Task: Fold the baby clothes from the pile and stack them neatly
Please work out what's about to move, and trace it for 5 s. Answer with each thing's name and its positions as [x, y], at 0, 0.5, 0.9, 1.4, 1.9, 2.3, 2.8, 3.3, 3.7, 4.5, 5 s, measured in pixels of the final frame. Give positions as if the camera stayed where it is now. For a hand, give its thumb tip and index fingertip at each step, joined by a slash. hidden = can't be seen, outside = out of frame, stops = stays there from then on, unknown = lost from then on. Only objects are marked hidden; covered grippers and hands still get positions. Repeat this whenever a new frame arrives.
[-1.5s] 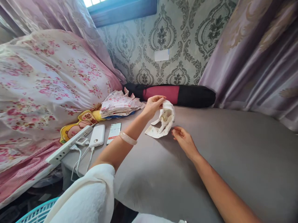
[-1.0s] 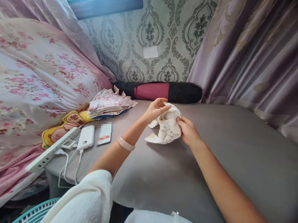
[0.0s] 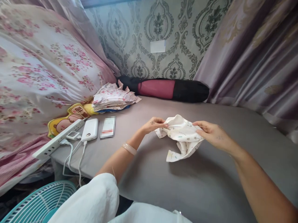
white printed baby shirt: [183, 135] [184, 134] [183, 134] [182, 131] [179, 119] [185, 118] [196, 105] [187, 113] [195, 126] [172, 150] [172, 139]
left hand: [169, 126]/[167, 127] [166, 119]/[162, 121] [164, 128]/[165, 125] [160, 110]/[159, 114] [164, 89]/[163, 90] [170, 90]/[164, 93] [174, 86]/[169, 89] [173, 81]/[169, 86] [169, 91]/[170, 91] [162, 120]/[161, 120] [163, 114]/[162, 115]
right hand: [194, 130]/[191, 126] [203, 125]/[198, 125] [204, 120]/[200, 119] [196, 121]/[201, 117] [212, 105]/[214, 103] [223, 101]/[218, 102] [231, 92]/[224, 93] [228, 89]/[225, 94] [265, 105]/[248, 103] [191, 127]/[191, 129] [187, 120]/[188, 121]

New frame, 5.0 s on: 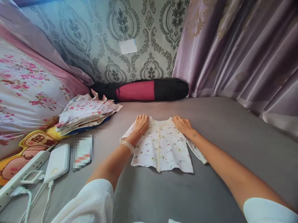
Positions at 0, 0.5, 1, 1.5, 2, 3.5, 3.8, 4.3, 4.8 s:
white printed baby shirt: [161, 145] [161, 141] [161, 141] [161, 139] [161, 140] [161, 140] [161, 140] [161, 141] [161, 139]
left hand: [147, 119]/[147, 120] [148, 118]/[146, 119] [138, 124]/[136, 124] [141, 122]/[136, 121] [132, 121]/[126, 121] [139, 128]/[137, 129] [138, 145]/[134, 146] [138, 150]/[134, 146] [162, 145]/[164, 138]
right hand: [173, 121]/[174, 121] [174, 119]/[175, 119] [192, 135]/[197, 137] [207, 129]/[207, 131] [207, 127]/[206, 128] [183, 131]/[184, 135] [183, 148]/[192, 158] [189, 156]/[197, 165] [167, 144]/[166, 136]

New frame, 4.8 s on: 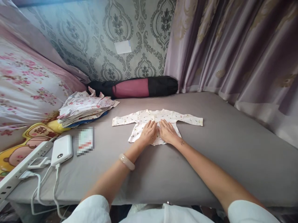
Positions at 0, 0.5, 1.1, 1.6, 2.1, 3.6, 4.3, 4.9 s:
left hand: [156, 130]/[157, 125] [159, 135]/[159, 127] [161, 135]/[157, 126] [156, 130]/[149, 123] [157, 129]/[148, 123] [139, 122]/[142, 117] [150, 129]/[147, 123] [157, 133]/[158, 130]
right hand: [160, 129]/[159, 123] [160, 123]/[162, 117] [159, 114]/[162, 110] [157, 111]/[156, 112] [150, 112]/[148, 110] [144, 126]/[143, 119] [162, 129]/[163, 122] [161, 132]/[160, 125]

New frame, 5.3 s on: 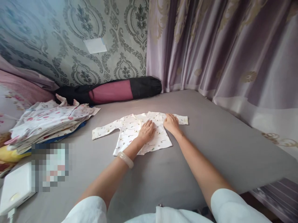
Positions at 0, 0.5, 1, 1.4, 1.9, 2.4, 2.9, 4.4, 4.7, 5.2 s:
left hand: [154, 129]/[154, 125] [158, 123]/[158, 119] [161, 122]/[159, 115] [162, 122]/[159, 115] [163, 123]/[159, 116] [154, 122]/[154, 114] [136, 121]/[137, 114] [136, 122]/[139, 120] [136, 122]/[139, 120] [138, 121]/[139, 118]
right hand: [167, 119]/[165, 116] [184, 119]/[187, 117] [184, 117]/[186, 116] [184, 107]/[184, 108] [168, 105]/[166, 105] [164, 110]/[162, 110] [143, 121]/[142, 118] [149, 119]/[153, 114] [154, 118]/[158, 113] [145, 120]/[146, 114]

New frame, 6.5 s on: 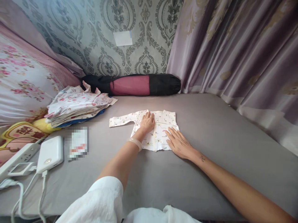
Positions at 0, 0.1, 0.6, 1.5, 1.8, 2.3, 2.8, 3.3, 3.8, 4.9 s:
left hand: [153, 120]/[154, 115] [154, 121]/[152, 116] [139, 124]/[140, 121] [116, 122]/[115, 121] [115, 115]/[114, 117] [124, 99]/[123, 100] [140, 102]/[139, 104] [149, 113]/[148, 110] [147, 118]/[144, 113] [153, 119]/[150, 114]
right hand: [168, 140]/[165, 131] [166, 133]/[164, 127] [148, 122]/[149, 115] [141, 117]/[142, 112] [139, 117]/[141, 112] [134, 120]/[139, 113] [159, 108]/[153, 110] [161, 112]/[156, 113] [163, 117]/[164, 110] [157, 119]/[159, 114]

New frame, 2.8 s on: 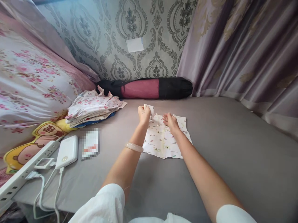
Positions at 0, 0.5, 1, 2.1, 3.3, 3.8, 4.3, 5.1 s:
left hand: [149, 106]/[148, 108] [157, 117]/[157, 114] [156, 122]/[153, 117] [162, 123]/[159, 118] [162, 139]/[159, 128] [165, 151]/[162, 138] [151, 149]/[153, 140] [144, 142]/[141, 137]
right hand: [168, 113]/[162, 114] [170, 117]/[165, 117] [172, 123]/[174, 115] [166, 124]/[168, 119] [167, 139]/[170, 129] [169, 150]/[167, 139] [177, 160]/[171, 148] [194, 149]/[194, 144]

